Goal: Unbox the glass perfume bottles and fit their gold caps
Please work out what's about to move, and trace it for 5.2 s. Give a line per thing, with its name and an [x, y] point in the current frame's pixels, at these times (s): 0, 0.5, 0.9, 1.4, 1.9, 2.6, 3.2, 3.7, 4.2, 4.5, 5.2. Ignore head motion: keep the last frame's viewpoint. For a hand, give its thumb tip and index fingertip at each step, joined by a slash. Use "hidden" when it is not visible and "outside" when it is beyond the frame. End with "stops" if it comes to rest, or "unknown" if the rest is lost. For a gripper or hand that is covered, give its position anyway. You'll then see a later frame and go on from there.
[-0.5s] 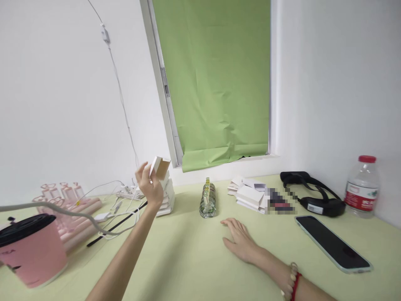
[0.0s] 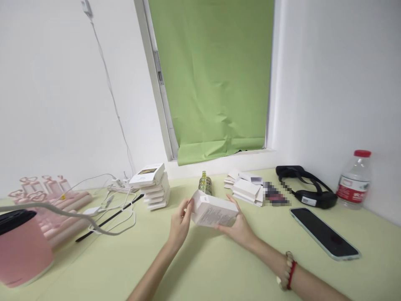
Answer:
white printed perfume box: [214, 211] [211, 216] [208, 212] [199, 207] [199, 207] [196, 203] stops
white cardboard insert: [247, 189] [247, 189] [247, 189] [246, 190] [234, 195] [215, 224] [220, 226] [218, 219] [217, 218] [214, 217] [207, 221]
left hand: [193, 202]/[197, 206] [214, 223]/[202, 203] [211, 219]/[202, 210] [200, 216]/[190, 202] [204, 222]/[202, 216] [226, 235]/[206, 203] [224, 236]/[211, 209] [217, 231]/[207, 208] [218, 228]/[205, 208] [213, 225]/[204, 209] [211, 225]/[221, 220]
right hand: [218, 224]/[228, 195] [221, 222]/[220, 215] [229, 215]/[226, 207] [252, 199]/[250, 191] [247, 194]/[246, 190] [230, 223]/[226, 206] [231, 225]/[223, 212] [228, 215]/[226, 224] [227, 217]/[221, 218] [218, 231]/[216, 220] [233, 220]/[220, 209]

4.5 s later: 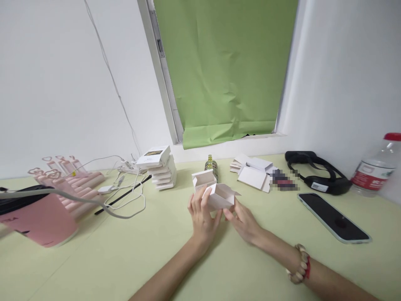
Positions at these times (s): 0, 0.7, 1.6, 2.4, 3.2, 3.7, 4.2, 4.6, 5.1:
white printed perfume box: [204, 182] [204, 182] [204, 182] [204, 182] [204, 182] [204, 182] [204, 182] [204, 182] [213, 195]
white cardboard insert: [221, 197] [214, 202] [221, 215] [221, 215] [224, 207] [227, 197] [244, 194] [249, 185] [243, 191]
left hand: [218, 205]/[210, 190] [216, 205]/[227, 201] [218, 206]/[204, 189] [219, 209]/[204, 192] [233, 217]/[211, 186] [227, 210]/[210, 187] [234, 224]/[233, 197] [212, 196]/[189, 179] [213, 201]/[205, 186]
right hand: [223, 211]/[221, 201] [239, 201]/[225, 191] [226, 221]/[215, 209] [230, 217]/[219, 209] [230, 219]/[227, 192] [228, 203]/[240, 185] [239, 190]/[242, 188] [243, 183]/[245, 179] [253, 182]/[237, 183]

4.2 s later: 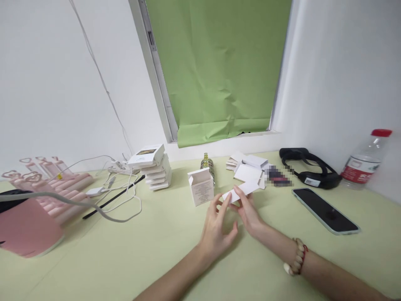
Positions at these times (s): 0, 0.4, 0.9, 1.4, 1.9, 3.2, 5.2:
white printed perfume box: [202, 187] [202, 187] [210, 192] [215, 194] [222, 198] [224, 212] [188, 215]
white cardboard insert: [241, 191] [246, 183] [240, 189] [244, 184] [244, 183] [222, 188] hidden
left hand: [232, 222]/[230, 195] [209, 195]/[185, 178] [210, 200]/[201, 185] [216, 205]/[217, 190] [222, 211]/[223, 204] [214, 203]/[216, 196] [185, 189]/[189, 200]
right hand: [236, 188]/[239, 186] [240, 181]/[242, 177] [250, 180]/[234, 181] [257, 176]/[241, 174] [238, 188]/[244, 178] [227, 200]/[226, 195] [223, 211]/[218, 197]

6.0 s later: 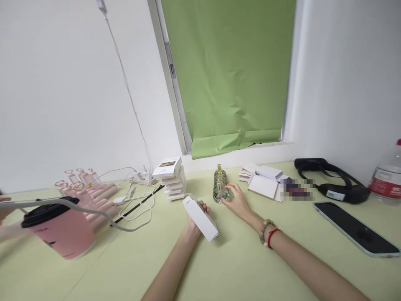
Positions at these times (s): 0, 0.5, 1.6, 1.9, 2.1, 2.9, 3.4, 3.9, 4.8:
clear glass perfume bottle: [223, 195] [225, 198] [238, 188] [235, 186] [234, 181] stops
clear glass perfume bottle: [219, 189] [219, 189] [219, 189] [219, 189] [219, 189] [220, 191] [221, 194] [229, 193] [246, 186]
right hand: [224, 198]/[223, 189] [223, 202]/[221, 190] [232, 191]/[240, 183] [233, 191]/[237, 184] [234, 193]/[235, 185] [227, 204]/[220, 198] [225, 203]/[219, 201] [226, 200]/[228, 185] [244, 190]/[249, 182]

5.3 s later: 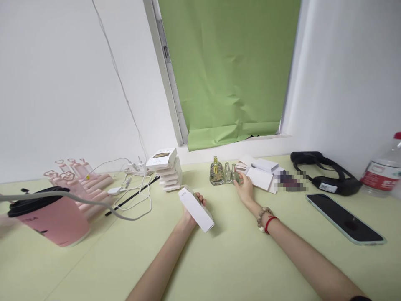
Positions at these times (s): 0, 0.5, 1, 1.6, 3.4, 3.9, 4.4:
glass perfume bottle with gold top: [216, 176] [216, 176] [216, 176] [214, 179] [221, 179] [231, 179] [238, 179]
right hand: [235, 180]/[238, 172] [235, 188]/[235, 172] [229, 192]/[222, 178] [226, 195]/[217, 186] [223, 187]/[220, 178] [230, 183]/[236, 175] [244, 182]/[249, 175]

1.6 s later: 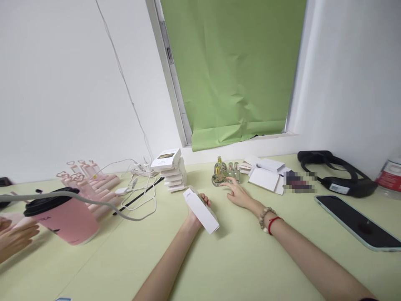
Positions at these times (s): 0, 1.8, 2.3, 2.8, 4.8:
glass perfume bottle with gold top: [219, 179] [226, 180] [236, 180] [243, 180] [239, 176]
right hand: [231, 195]/[221, 186] [228, 187]/[224, 178] [235, 184]/[241, 175] [250, 182]/[255, 175] [237, 178]/[239, 164]

